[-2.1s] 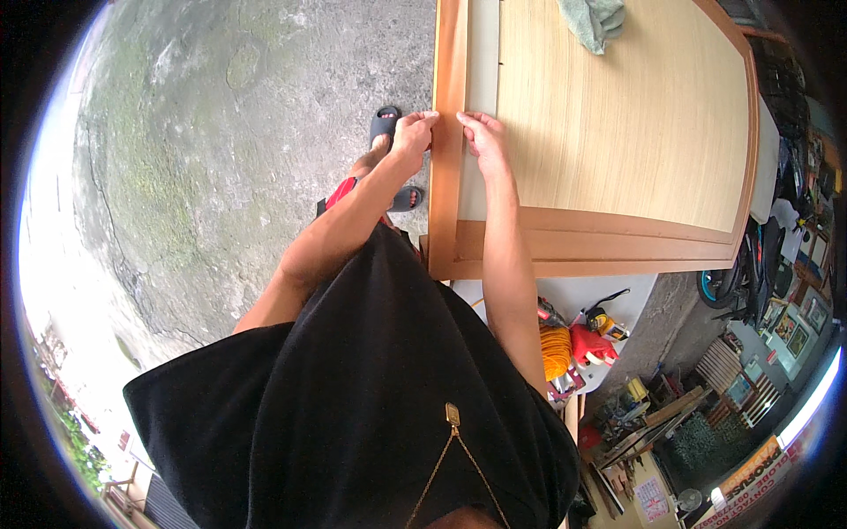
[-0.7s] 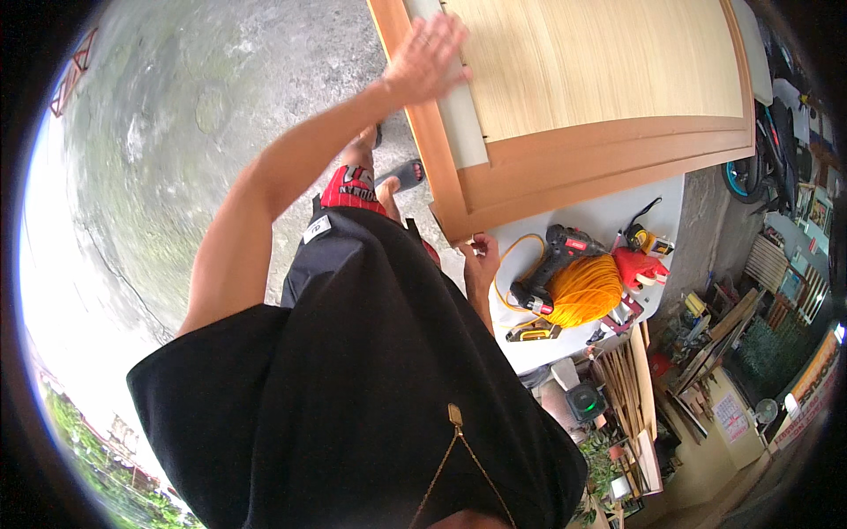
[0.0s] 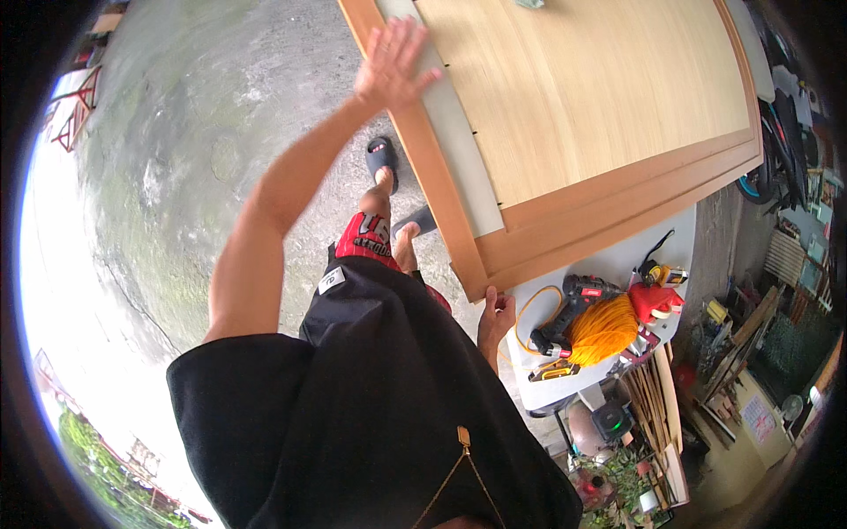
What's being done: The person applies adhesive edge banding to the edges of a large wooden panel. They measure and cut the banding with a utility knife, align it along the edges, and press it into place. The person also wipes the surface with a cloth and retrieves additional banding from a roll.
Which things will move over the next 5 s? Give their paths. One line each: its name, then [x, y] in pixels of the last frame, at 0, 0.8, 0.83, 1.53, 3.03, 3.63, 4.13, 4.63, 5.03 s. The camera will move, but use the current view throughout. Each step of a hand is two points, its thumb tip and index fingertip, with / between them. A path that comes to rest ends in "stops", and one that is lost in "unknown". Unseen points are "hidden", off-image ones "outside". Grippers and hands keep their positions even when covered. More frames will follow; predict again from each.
left hand: [438, 73]/[424, 26] [402, 8]/outside outside outside unknown
right hand: [492, 289]/[492, 301] [406, 241]/[434, 220] [400, 231]/[429, 210] [341, 77]/[379, 68] [489, 275]/[491, 283] [492, 277]/[494, 281] [486, 272]/[490, 274] [467, 213]/[470, 216] [423, 115]/[429, 124]

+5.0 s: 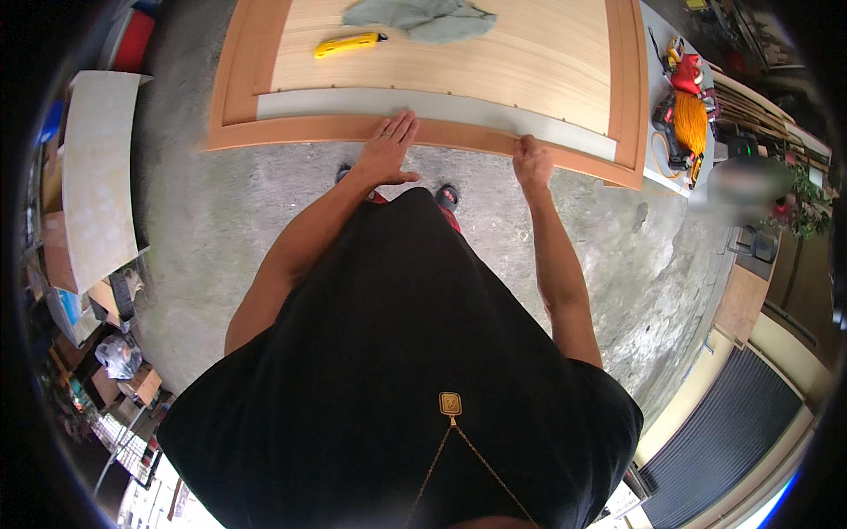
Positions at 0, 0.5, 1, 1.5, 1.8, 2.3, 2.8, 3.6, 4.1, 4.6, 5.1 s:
yellow utility knife: [348, 44] [348, 44] [348, 44] [348, 44] [345, 45] [341, 51] [234, 134] [218, 148] [213, 150] [212, 152] [312, 203]
left hand: [416, 177]/[415, 120] [301, 173]/[290, 120] [248, 175]/[231, 132] [228, 159]/[209, 147] [231, 138]/[222, 123] [237, 137]/[228, 111] [232, 138]/[227, 107] [232, 137]/[231, 108] [232, 135]/[232, 107] [230, 134]/[228, 109] [231, 137]/[233, 133]
right hand: [516, 142]/[521, 142] [365, 136]/[385, 129] [262, 153]/[282, 136] [221, 152]/[234, 137] [320, 66]/[348, 47] [344, 55]/[354, 46] [242, 145]/[271, 124] [229, 168]/[239, 141] [225, 169]/[234, 142] [223, 174]/[233, 148] [312, 213]/[336, 196]

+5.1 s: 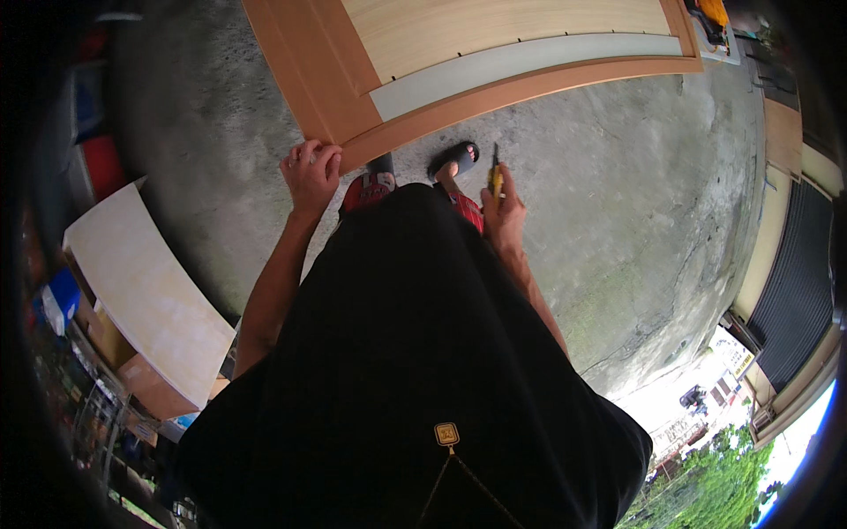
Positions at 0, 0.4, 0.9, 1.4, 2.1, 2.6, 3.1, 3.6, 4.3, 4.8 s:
yellow utility knife: [496, 180] [569, 193] [608, 208] [643, 187] [696, 100] [691, 80] stops
left hand: [338, 156]/[337, 151] [361, 138]/[356, 134] [443, 94]/[441, 91] [552, 67]/[553, 65] [638, 66]/[640, 64] [667, 65]/[669, 63] [672, 65]/[673, 62] [677, 63]/[678, 62] stops
right hand: [486, 189]/[504, 164] [565, 192]/[583, 176] [606, 205]/[622, 196] [640, 183]/[653, 179] [696, 92]/[701, 91] [691, 79]/[690, 70] stops

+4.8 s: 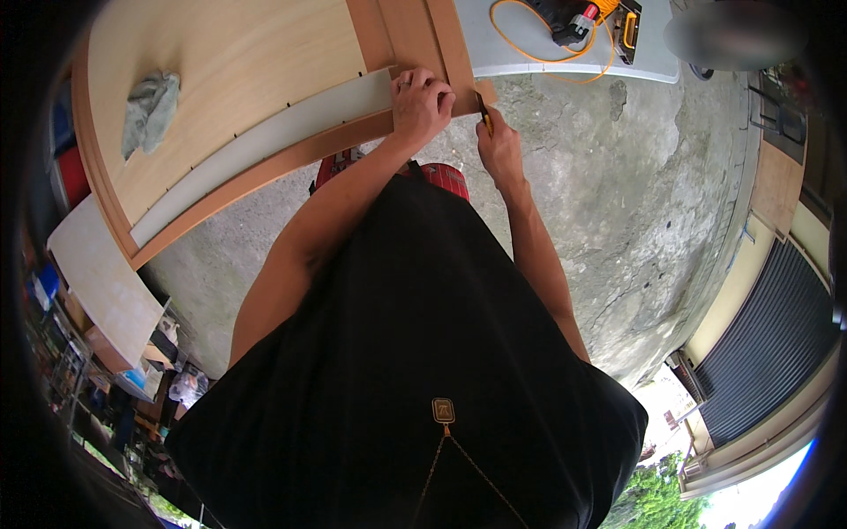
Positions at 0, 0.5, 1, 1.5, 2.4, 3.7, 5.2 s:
yellow utility knife: [487, 122] [489, 133] [507, 151] [525, 118] [433, 22] [470, 108] [446, 34]
roll of brown adhesive banding: hidden hidden hidden [528, 89] outside outside outside
left hand: [451, 98]/[447, 94] [451, 98]/[446, 93] [465, 110]/[463, 95] [464, 110]/[462, 98] [371, 152]/[371, 117] [378, 128]/[371, 115] [424, 96]/[412, 90]
right hand: [481, 122]/[486, 108] [485, 137]/[486, 123] [492, 131]/[495, 133] [512, 95]/[530, 100] [431, 29]/[432, 8] [474, 95]/[459, 111] [445, 51]/[449, 31]

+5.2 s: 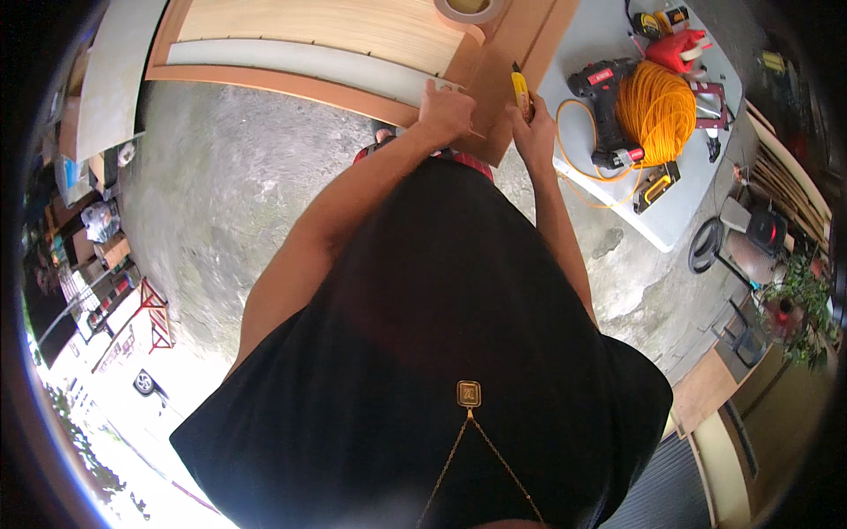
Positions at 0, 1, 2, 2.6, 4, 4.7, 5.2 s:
yellow utility knife: [521, 95] [475, 57] stops
left hand: [467, 128]/[462, 117] [379, 108]/[355, 89] [304, 99]/[293, 79] [264, 85]/[256, 68] [173, 68]/[166, 64] [191, 59]/[187, 58] [154, 92]/[150, 92]
right hand: [510, 107]/[525, 95] [416, 125]/[421, 108] [424, 114]/[427, 112] [324, 94]/[328, 80] [287, 99]/[297, 78] [288, 100]/[299, 78] [278, 92]/[297, 74]

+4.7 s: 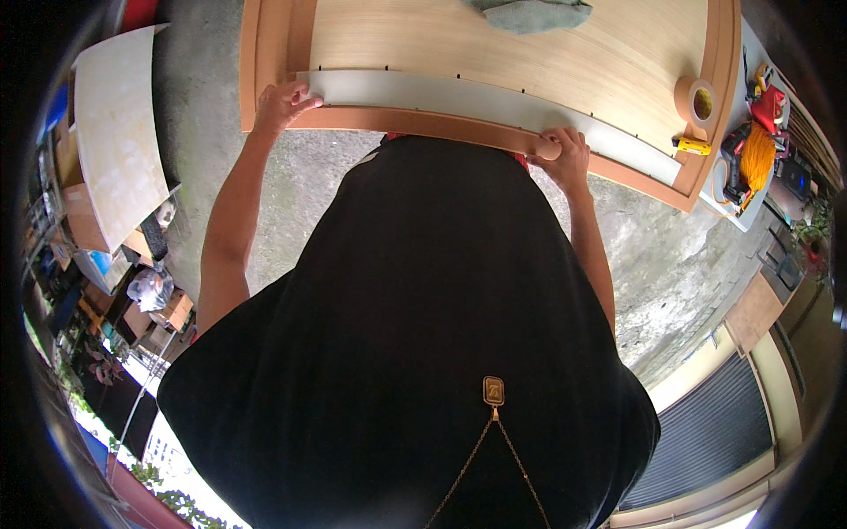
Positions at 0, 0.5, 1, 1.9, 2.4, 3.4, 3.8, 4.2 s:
roll of brown adhesive banding: [696, 101] [696, 101] [696, 101] [600, 111] [577, 110] [347, 82] [353, 81] [365, 82]
left hand: [316, 96]/[302, 94] [224, 146]/[216, 147] [328, 158]/[308, 145] [625, 138]/[585, 125] [556, 116]/[548, 119] [283, 95]/[272, 102] stops
right hand: [531, 159]/[545, 137] [529, 154]/[545, 134] [668, 115]/[683, 112] [636, 128]/[614, 125] [602, 151]/[606, 110] [298, 109]/[316, 98] [299, 108]/[318, 97] [310, 107]/[327, 96]

